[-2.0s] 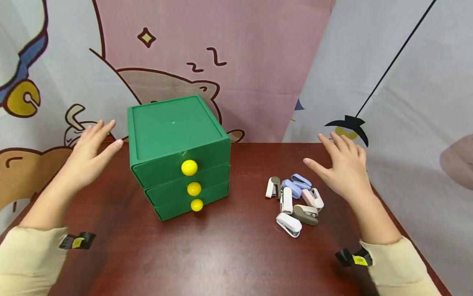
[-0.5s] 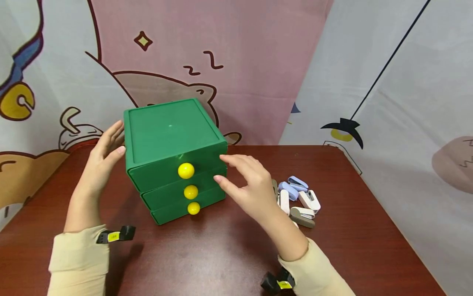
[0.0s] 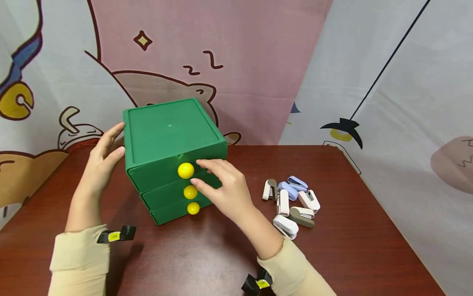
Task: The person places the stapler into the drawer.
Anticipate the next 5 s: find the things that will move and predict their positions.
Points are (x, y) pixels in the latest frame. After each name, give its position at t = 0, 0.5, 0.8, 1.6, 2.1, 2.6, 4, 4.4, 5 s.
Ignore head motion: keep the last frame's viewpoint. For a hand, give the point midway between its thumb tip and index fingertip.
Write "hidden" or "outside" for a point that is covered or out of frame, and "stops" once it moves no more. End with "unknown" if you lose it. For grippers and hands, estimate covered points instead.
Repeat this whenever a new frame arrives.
green drawer with yellow knob: (182, 166) (182, 166) (183, 171) (191, 197) stops
right hand: (199, 173) (190, 173) (192, 179) (202, 207) (205, 211) (245, 198) (273, 186) stops

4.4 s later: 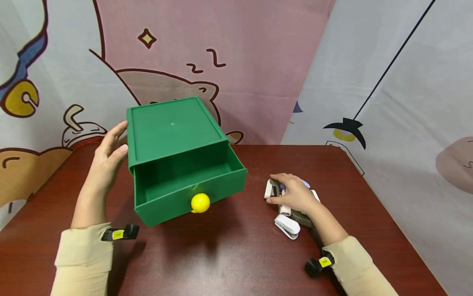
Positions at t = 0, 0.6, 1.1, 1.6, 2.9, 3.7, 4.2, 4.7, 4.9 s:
white and brown mini stapler: (271, 189) (270, 189) (269, 182) (266, 173) (223, 152) (215, 173) stops
right hand: (274, 189) (274, 188) (272, 180) (269, 172) (225, 150) (235, 154) (267, 158) (280, 173) (283, 179)

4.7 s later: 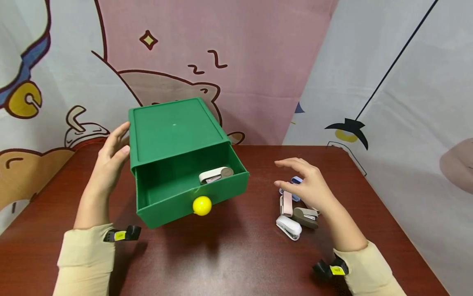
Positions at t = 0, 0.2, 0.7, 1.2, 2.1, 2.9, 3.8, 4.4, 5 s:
pink and white mini stapler: (286, 203) (286, 203) (286, 203) (286, 203) (285, 203) (284, 190) (277, 174) (237, 157) (198, 161)
right hand: (281, 174) (285, 180) (292, 194) (291, 202) (289, 202) (289, 189) (282, 173) (239, 155) (200, 160)

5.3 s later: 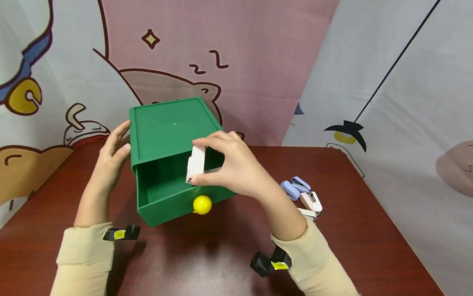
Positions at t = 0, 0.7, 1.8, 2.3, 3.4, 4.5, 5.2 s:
pink and white mini stapler: (196, 164) (182, 186) stops
light blue mini stapler: (290, 190) (290, 190) (290, 190) (290, 190) (288, 191) (287, 182) (279, 174)
right hand: (197, 164) (206, 156) (277, 162) (290, 172) (291, 187) (289, 175) (283, 168)

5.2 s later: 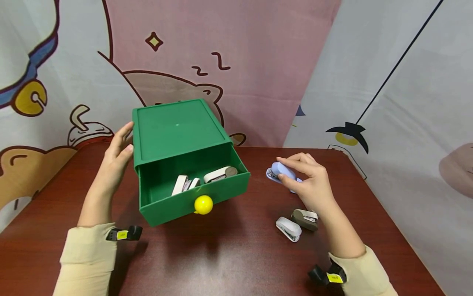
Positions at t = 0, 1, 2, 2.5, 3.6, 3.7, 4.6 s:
light blue mini stapler: (281, 173) (242, 162) (168, 172) (161, 179) (162, 186) stops
right hand: (285, 168) (245, 159) (167, 171) (158, 177) (198, 183) (203, 187) (209, 210)

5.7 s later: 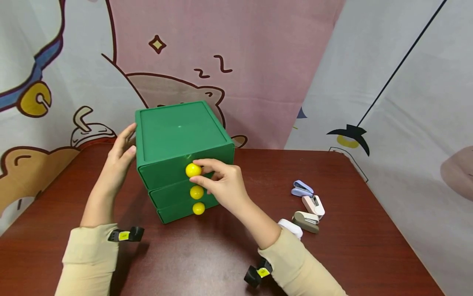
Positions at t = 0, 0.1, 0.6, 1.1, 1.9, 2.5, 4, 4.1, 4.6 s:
green drawer with yellow knob: (192, 189) (192, 189) (192, 189) (192, 188) (197, 207) (203, 226) (205, 230) stops
right hand: (197, 173) (198, 173) (207, 187) (200, 195) (207, 216) (213, 237) (277, 193) (284, 186) (302, 174)

